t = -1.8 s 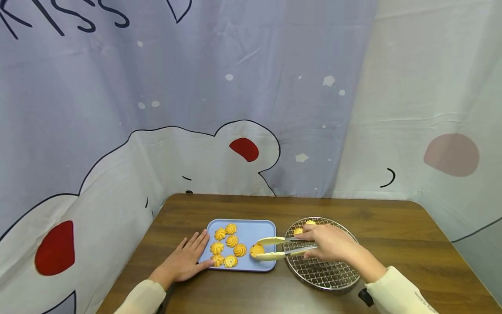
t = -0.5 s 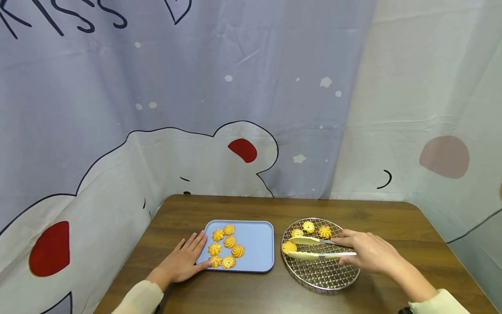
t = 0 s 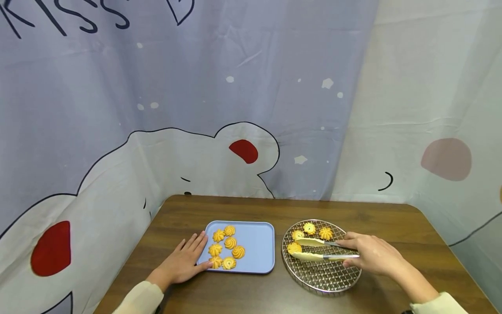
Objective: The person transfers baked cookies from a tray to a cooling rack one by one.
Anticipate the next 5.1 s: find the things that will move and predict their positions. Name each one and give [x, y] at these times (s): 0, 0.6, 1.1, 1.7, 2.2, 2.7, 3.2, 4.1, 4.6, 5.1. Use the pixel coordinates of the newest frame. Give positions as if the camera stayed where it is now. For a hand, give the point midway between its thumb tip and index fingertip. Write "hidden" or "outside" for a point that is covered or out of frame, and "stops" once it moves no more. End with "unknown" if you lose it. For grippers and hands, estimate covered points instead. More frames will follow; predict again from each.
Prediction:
metal tongs with cream tips: [323, 256] [324, 257] [321, 254] [303, 251] [289, 252] [278, 254] [266, 255] [262, 255] [262, 254] [272, 252]
golden swirl cookie: [238, 252] [238, 252] [238, 252] [238, 252] [238, 252] [238, 252] [238, 252] [238, 252] [239, 250] [248, 247]
right hand: [335, 252] [334, 252] [332, 249] [314, 245] [301, 244] [289, 246] [276, 247] [272, 247] [272, 247] [282, 245]

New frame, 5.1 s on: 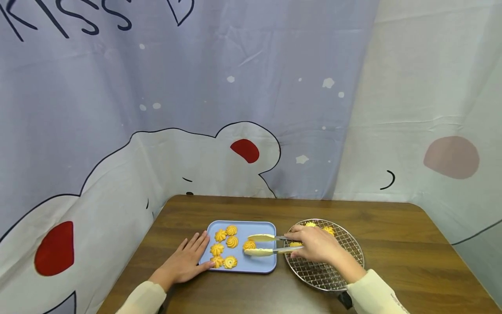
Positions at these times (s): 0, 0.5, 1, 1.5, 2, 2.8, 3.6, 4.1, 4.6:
metal tongs with cream tips: [274, 251] [288, 250] [304, 252] [316, 254] [328, 256] [340, 257] [321, 253] [302, 250] [285, 248]
golden swirl cookie: [249, 246] [263, 242] [277, 243] [289, 243] [301, 245] [312, 247] stops
right hand: [284, 245] [300, 244] [316, 247] [329, 250] [341, 253] [352, 254] [334, 249] [314, 244] [298, 242]

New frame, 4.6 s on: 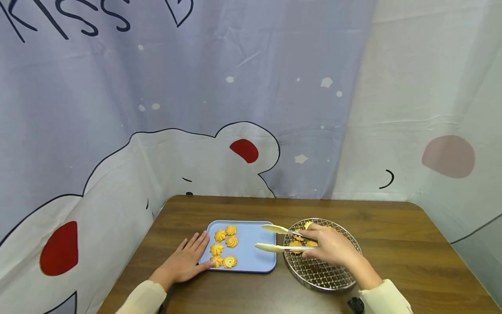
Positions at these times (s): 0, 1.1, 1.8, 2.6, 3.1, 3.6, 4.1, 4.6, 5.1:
metal tongs with cream tips: [285, 248] [262, 249] [254, 250] [256, 249] [268, 250] [283, 251] [297, 254] [310, 257] [321, 257]
golden swirl cookie: [232, 241] [232, 241] [232, 241] [236, 240] [246, 239] [260, 239] [272, 240] [286, 242] [297, 241]
right hand: [297, 241] [273, 242] [264, 243] [265, 245] [278, 247] [293, 249] [308, 252] [323, 256] [336, 258]

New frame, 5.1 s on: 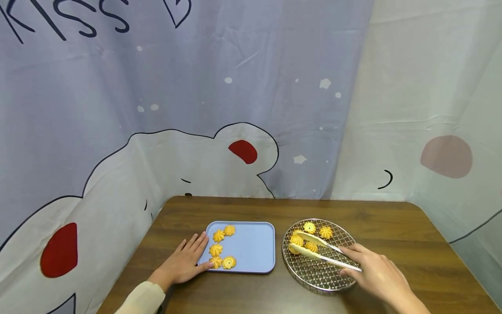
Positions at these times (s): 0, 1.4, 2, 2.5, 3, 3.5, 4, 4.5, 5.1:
metal tongs with cream tips: [321, 257] [351, 260] [352, 263] [352, 263] [347, 264] [331, 262] [314, 263] [306, 263] [296, 263]
golden swirl cookie: [296, 242] [327, 243] [328, 246] stops
right hand: [335, 258] [364, 263] [364, 264] [364, 265] [360, 263] [346, 260] [328, 258] [320, 256] [311, 253]

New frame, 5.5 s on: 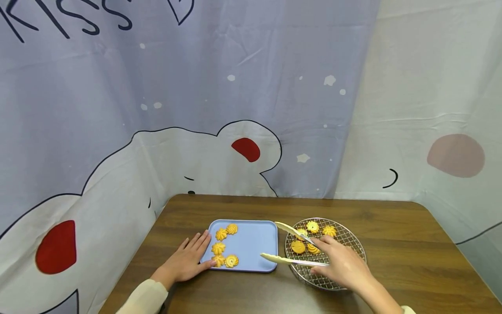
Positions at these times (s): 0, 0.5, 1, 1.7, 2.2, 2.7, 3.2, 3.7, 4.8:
metal tongs with cream tips: [292, 261] [287, 255] [274, 250] [266, 244] [261, 240] [256, 237] [253, 235] [251, 235] [267, 240]
golden ridged cookie: [232, 229] [232, 229] [232, 229] [232, 229] [232, 229] [232, 229] [232, 229] [232, 228] [246, 232]
right hand: [306, 252] [298, 250] [286, 246] [276, 240] [270, 236] [265, 232] [261, 231] [259, 229] [277, 236]

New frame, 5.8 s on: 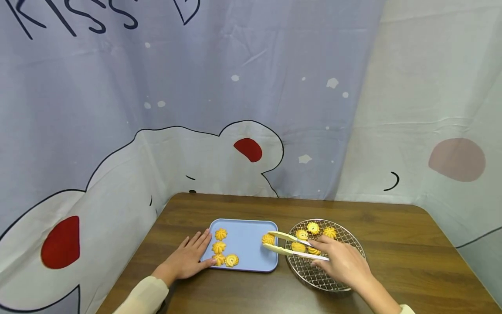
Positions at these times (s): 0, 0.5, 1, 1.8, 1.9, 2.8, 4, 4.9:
metal tongs with cream tips: [294, 253] [308, 259] [319, 263] [344, 267] [348, 268] [374, 263] [376, 265] [371, 265]
golden ridged cookie: [268, 240] [282, 244] [293, 246] [318, 247] [320, 247] [346, 242] [350, 244] [345, 243]
right hand: [306, 251] [322, 258] [334, 264] [359, 270] [363, 270] [389, 270] [391, 269] [385, 269]

